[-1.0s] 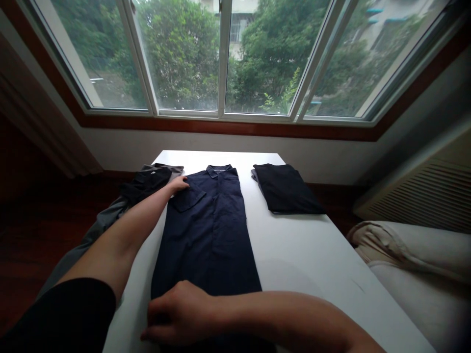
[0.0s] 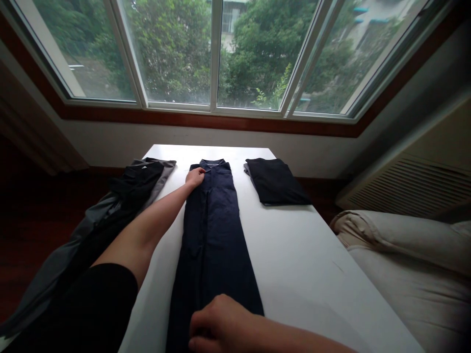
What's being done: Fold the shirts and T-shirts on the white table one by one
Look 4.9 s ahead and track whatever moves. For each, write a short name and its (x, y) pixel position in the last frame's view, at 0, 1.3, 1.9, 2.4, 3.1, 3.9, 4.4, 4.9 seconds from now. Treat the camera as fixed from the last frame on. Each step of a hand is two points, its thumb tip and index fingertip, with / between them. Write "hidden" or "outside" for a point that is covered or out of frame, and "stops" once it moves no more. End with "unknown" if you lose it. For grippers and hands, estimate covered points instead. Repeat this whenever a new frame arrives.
navy blue collared shirt: (214, 235) (209, 225) (209, 225) (209, 225) (209, 225) (208, 248) (198, 274) (204, 273)
left hand: (204, 175)/(206, 173) (197, 187)/(197, 179) (200, 186)/(198, 176) (206, 195)/(206, 184) (194, 302)/(214, 274) (178, 310)/(196, 300) outside (163, 215)/(179, 215)
right hand: outside/(192, 349) (187, 255)/(180, 234) (181, 281)/(167, 252) (197, 301)/(182, 271) (256, 304)/(233, 280) (237, 319)/(234, 316) outside (242, 228)/(239, 226)

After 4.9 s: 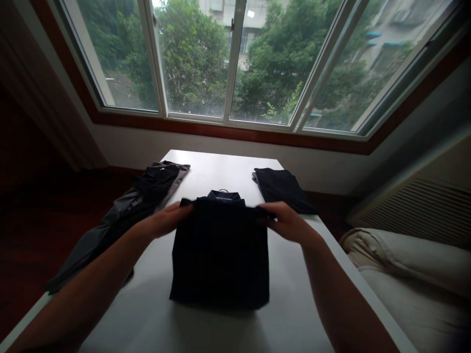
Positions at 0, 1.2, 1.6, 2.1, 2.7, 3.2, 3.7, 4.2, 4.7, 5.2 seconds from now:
navy blue collared shirt: (221, 250) (221, 234) (219, 234) (220, 235) (220, 240) (219, 240) (217, 242) (217, 242) (215, 237) (214, 239)
left hand: (193, 200)/(201, 205) (197, 214)/(195, 203) (196, 222)/(199, 220) (198, 232)/(202, 219) (183, 271)/(192, 271) (202, 247)/(191, 256) (213, 257)/(213, 233) (203, 240)/(203, 227) (195, 231)/(199, 221) (191, 227)/(197, 220)
right hand: (253, 217)/(250, 218) (244, 208)/(243, 202) (240, 213)/(237, 208) (241, 219)/(237, 216) (243, 219)/(238, 218) (246, 218)/(240, 217) (218, 234)/(215, 220) (231, 223)/(232, 212) (206, 246)/(204, 228) (193, 264)/(190, 241)

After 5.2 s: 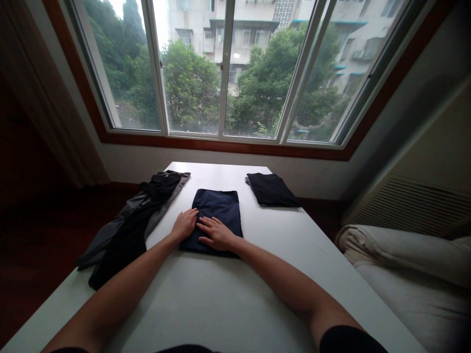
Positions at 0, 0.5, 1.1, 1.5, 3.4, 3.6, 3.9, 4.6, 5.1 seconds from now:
navy blue collared shirt: (215, 221) (221, 218) (214, 209) (215, 207) (276, 146) (279, 159) (272, 187) stops
black polo shirt with striped sleeves: (134, 226) (134, 226) (134, 226) (134, 226) (134, 226) (134, 226) (134, 226) (134, 226) (145, 221)
left hand: (195, 217)/(199, 212) (219, 246)/(227, 232) (209, 232)/(211, 217) (199, 228)/(209, 218) (256, 133)/(257, 135) (266, 165)/(267, 168) (266, 216)/(267, 218) (167, 195)/(165, 191) (165, 200)/(158, 199)
right hand: (199, 241)/(195, 225) (223, 214)/(223, 207) (220, 216)/(218, 208) (208, 233)/(213, 226) (304, 132)/(303, 132) (305, 165)/(301, 163) (290, 204)/(287, 204) (220, 214)/(221, 211) (219, 213)/(218, 213)

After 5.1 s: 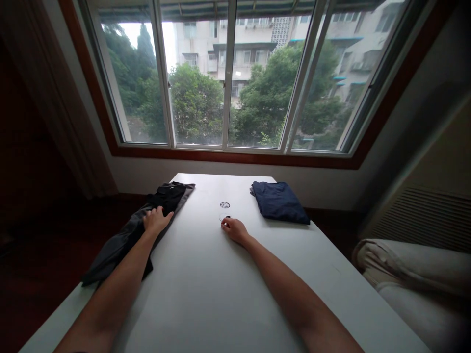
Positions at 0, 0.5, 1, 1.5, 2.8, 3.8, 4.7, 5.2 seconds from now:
black polo shirt with striped sleeves: (149, 233) (169, 229) (218, 273) (209, 260) (210, 249) (211, 249) (211, 252) (212, 244)
left hand: (169, 212)/(163, 211) (213, 229)/(216, 227) (202, 235)/(200, 230) (188, 224)/(187, 223) (184, 220)/(189, 221) (186, 224)/(188, 223) (193, 227)/(193, 226) (182, 218)/(186, 214)
right hand: (223, 226)/(222, 226) (224, 220)/(223, 223) (218, 224)/(218, 222) (234, 210)/(235, 215) (241, 215)/(244, 219) (248, 212)/(243, 210) (235, 223)/(236, 220) (244, 200)/(245, 200)

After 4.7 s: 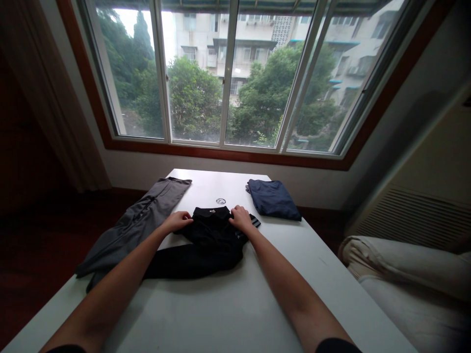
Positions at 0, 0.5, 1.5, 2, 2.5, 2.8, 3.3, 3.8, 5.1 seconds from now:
black polo shirt with striped sleeves: (208, 245) (210, 236) (207, 234) (203, 231) (209, 256) (211, 255) (211, 255) (211, 255) (208, 259)
left hand: (191, 222)/(190, 221) (180, 213)/(183, 209) unknown
right hand: (232, 218)/(232, 215) (240, 197)/(242, 196) unknown

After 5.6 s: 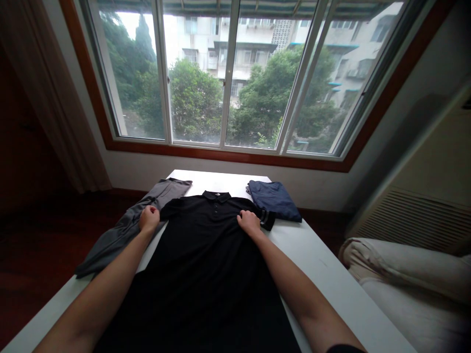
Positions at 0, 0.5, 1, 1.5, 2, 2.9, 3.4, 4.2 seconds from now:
left hand: (156, 210)/(157, 210) (172, 214)/(175, 213) (159, 211)/(159, 204) (167, 213)/(165, 207) (170, 215)/(170, 211) (182, 223)/(185, 217) (197, 237)/(202, 223) (195, 234)/(197, 221)
right hand: (238, 216)/(240, 216) (233, 219)/(233, 216) (233, 219)/(233, 216) (233, 219)/(233, 216) (233, 219)/(233, 216) (233, 219)/(233, 215) (223, 227)/(223, 216) (226, 224)/(222, 222)

